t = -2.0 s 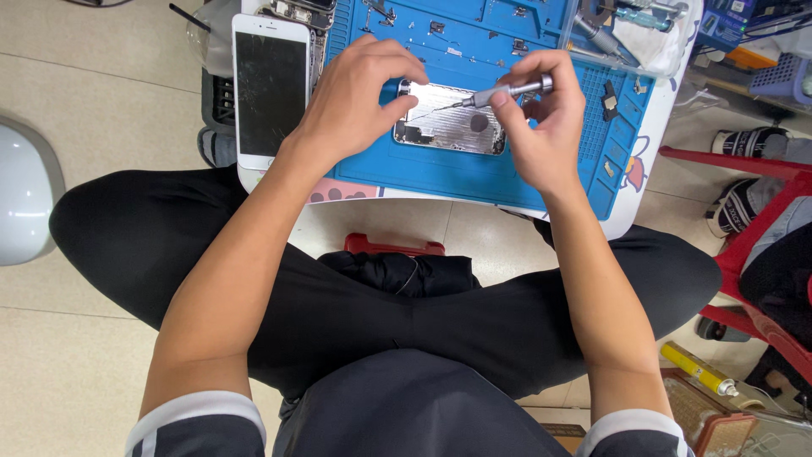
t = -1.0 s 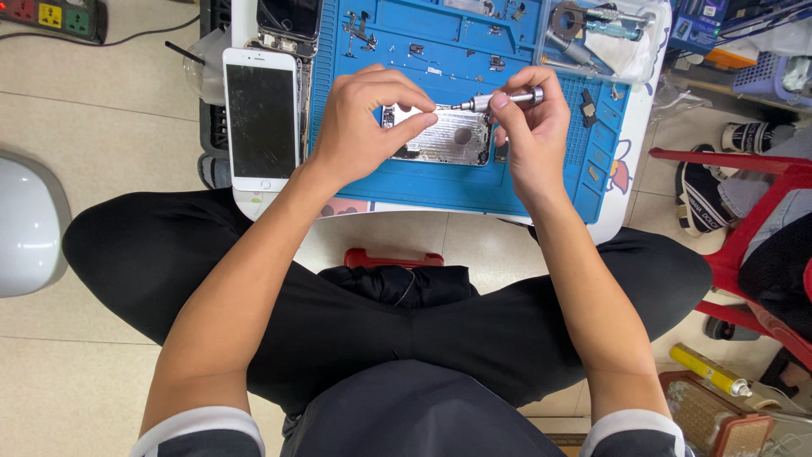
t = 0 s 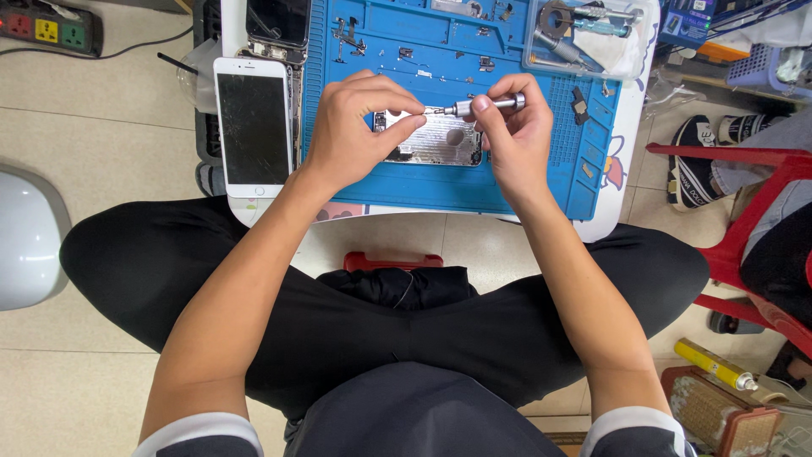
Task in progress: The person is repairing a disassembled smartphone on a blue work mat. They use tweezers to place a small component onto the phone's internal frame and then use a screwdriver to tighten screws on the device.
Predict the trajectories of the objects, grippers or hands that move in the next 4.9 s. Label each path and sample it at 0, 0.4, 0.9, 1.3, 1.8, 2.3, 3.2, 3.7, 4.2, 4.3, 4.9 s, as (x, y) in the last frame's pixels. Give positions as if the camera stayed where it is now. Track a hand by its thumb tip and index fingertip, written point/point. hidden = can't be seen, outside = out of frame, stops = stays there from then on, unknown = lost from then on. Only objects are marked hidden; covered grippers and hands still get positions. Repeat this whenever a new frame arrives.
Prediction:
silver phone back housing: (430, 138) (430, 138) (426, 134) (425, 133) (431, 131) (431, 131) (429, 130) (419, 122) (415, 121) (413, 122) (392, 133)
silver precision screwdriver: (477, 107) (471, 108) (452, 122) (428, 124) (408, 141) (402, 145) (393, 149) (392, 166) (397, 179) (399, 180) (417, 205)
left hand: (425, 117)/(423, 113) (428, 124)/(424, 108) (381, 133)/(383, 93) (385, 134)/(384, 98) (386, 132)/(383, 98) (384, 131)/(383, 97) (387, 131)/(380, 100) (374, 117)/(361, 122) (365, 123)/(355, 136) (369, 133)/(355, 143) (377, 168)/(353, 189)
right hand: (478, 96)/(492, 98) (475, 98)/(486, 100) (452, 113)/(457, 117) (431, 110)/(430, 117) (391, 145)/(405, 135) (386, 148)/(399, 138) (372, 146)/(379, 133) (386, 166)/(389, 159) (390, 173)/(396, 172) (391, 174)/(399, 175) (412, 201)/(430, 205)

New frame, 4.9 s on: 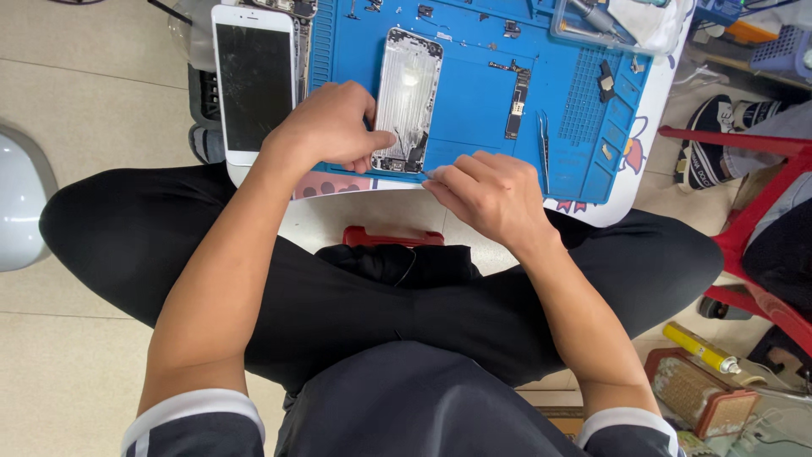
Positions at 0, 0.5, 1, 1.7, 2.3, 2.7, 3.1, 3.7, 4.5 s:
silver phone back housing: (407, 102) (412, 90) (415, 89) (415, 88) (415, 89) (416, 89) (420, 88) (451, 55) (441, 56)
silver precision screwdriver: (431, 182) (468, 144) (472, 142) (482, 139) (470, 144) (471, 144) (560, 104) (593, 103) (536, 134)
left hand: (390, 139)/(363, 162) (411, 132)/(402, 128) (414, 131)/(405, 129) (413, 131)/(404, 131) (414, 132)/(405, 132) (414, 132)/(404, 129) (421, 129)/(407, 132) (454, 111)/(453, 96) (453, 111)/(457, 101)
right hand: (427, 177)/(446, 182) (468, 137)/(467, 137) (479, 133)/(474, 124) (476, 133)/(471, 123) (482, 131)/(473, 129) (480, 130)/(470, 127) (580, 86)/(572, 88) (577, 89)/(565, 90) (495, 126)/(485, 123)

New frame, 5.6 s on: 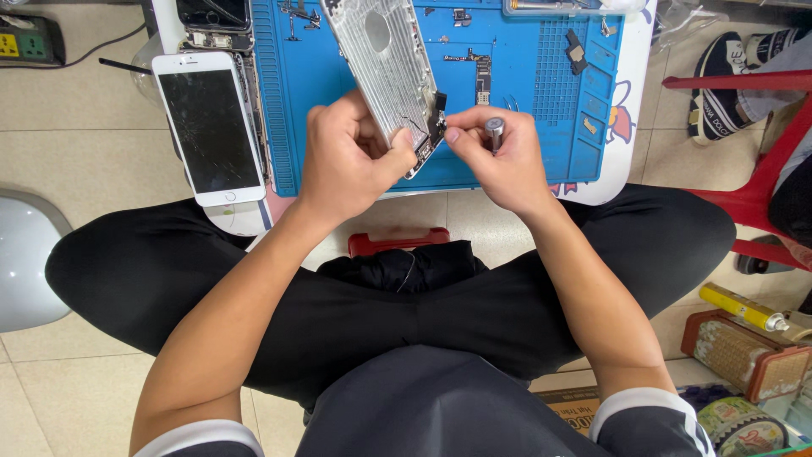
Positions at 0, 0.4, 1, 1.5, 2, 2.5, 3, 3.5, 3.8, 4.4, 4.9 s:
silver phone back housing: (387, 74) (406, 79) (416, 90) (388, 78) (403, 66) (416, 71) (416, 76) (409, 87) (387, 91) (416, 91) (415, 100)
silver precision screwdriver: (494, 132) (486, 134) (457, 146) (461, 139) (466, 135) (467, 143) (454, 160) (439, 174) (419, 180) (430, 168) (415, 159)
left hand: (409, 135)/(398, 131) (418, 140)/(393, 155) (417, 149)/(396, 161) (393, 129)/(390, 121) (414, 127)/(403, 107) (409, 137)/(399, 116) (410, 146)/(399, 124) (395, 164)/(382, 134) (379, 161)/(366, 140) (389, 140)/(368, 153) (361, 124)/(354, 138)
right hand: (449, 129)/(442, 128) (446, 137)/(443, 136) (441, 146)/(447, 156) (439, 136)/(437, 152) (438, 132)/(436, 141) (440, 131)/(423, 117) (428, 138)/(418, 147) (415, 143)/(414, 158) (399, 149)/(391, 160) (416, 138)/(405, 147) (399, 136)/(392, 138)

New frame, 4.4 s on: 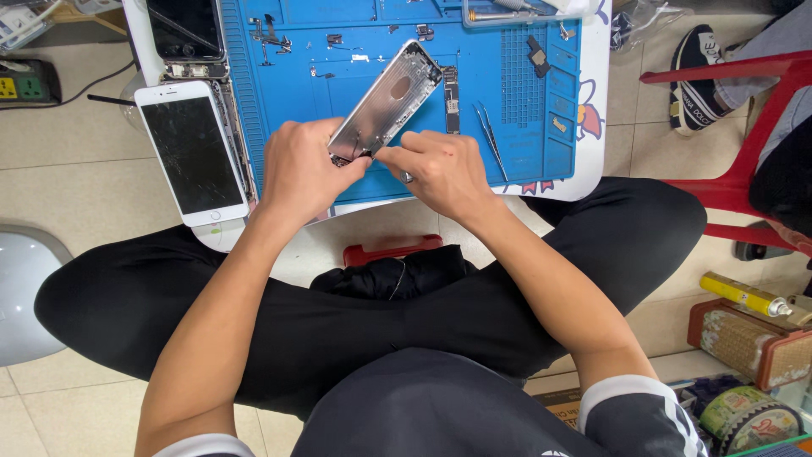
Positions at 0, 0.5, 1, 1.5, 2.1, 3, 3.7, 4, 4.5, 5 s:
silver precision screwdriver: (407, 176) (392, 169) (395, 164) (395, 153) (397, 150) (399, 150) (398, 152) (398, 152) (396, 156) (395, 159)
left hand: (365, 153)/(345, 166) (339, 140)/(331, 153) (340, 130)/(347, 133) (341, 128)/(350, 101) (351, 129)/(348, 105) (358, 127)/(347, 104) (338, 135)/(346, 110) stops
right hand: (392, 149)/(381, 158) (376, 148)/(369, 151) (374, 151)/(367, 143) (374, 144)/(364, 134) (374, 145)/(365, 133) stops

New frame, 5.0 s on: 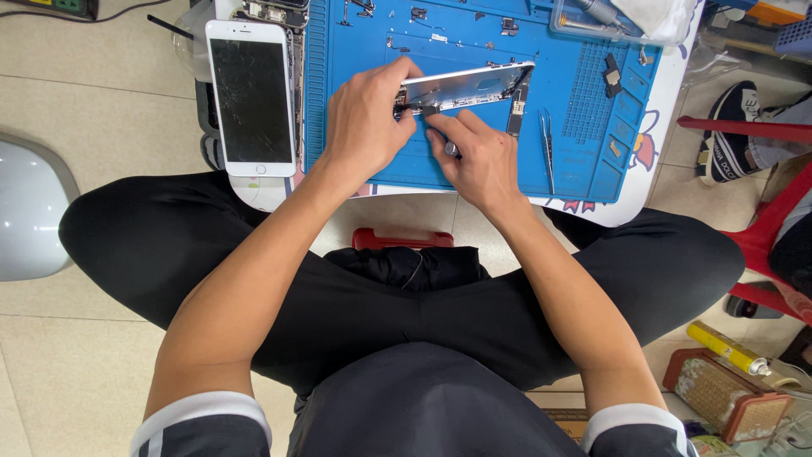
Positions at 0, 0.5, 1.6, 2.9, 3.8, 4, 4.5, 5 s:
silver phone back housing: (463, 90) (464, 90) (466, 88) (471, 101) (486, 92) (478, 88) (466, 89) (474, 95)
silver precision screwdriver: (450, 149) (451, 150) (450, 148) (460, 144) (669, 110) (706, 82) (641, 22) (612, 13)
left hand: (402, 111)/(414, 84) (405, 111)/(414, 84) (411, 107)/(426, 69) (400, 114)/(420, 108) (431, 113)/(447, 91) (428, 109)/(439, 84) (424, 110)/(430, 91) (424, 106)/(438, 80)
right hand: (436, 130)/(430, 120) (436, 130)/(430, 118) (436, 130)/(430, 116) (435, 133)/(432, 117) (629, 78)/(615, 112) (669, 55)/(656, 83) (660, 22)/(670, 7) (642, 19)/(641, 5)

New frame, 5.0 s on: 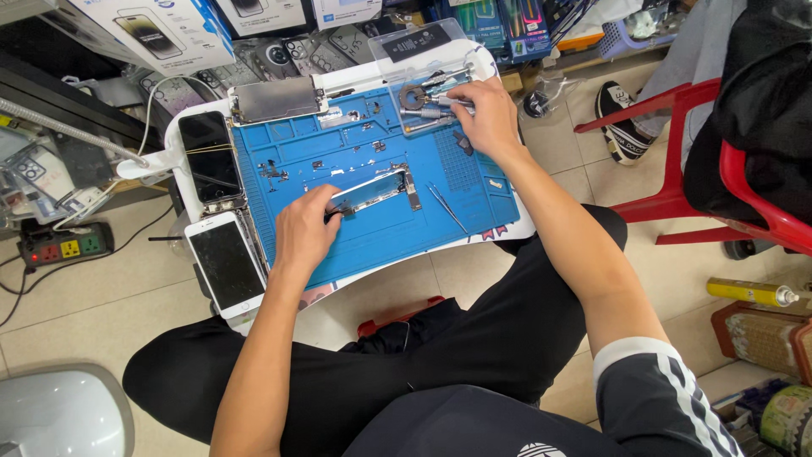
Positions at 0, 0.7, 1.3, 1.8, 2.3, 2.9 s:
metal tweezers: (447, 208) (443, 193) (489, 181) (503, 167) (487, 399) hidden
right hand: (454, 104)/(448, 97) (440, 203)/(450, 202) (486, 152)/(480, 146) (474, 157)/(471, 161) (459, 391)/(470, 413) (457, 439)/outside

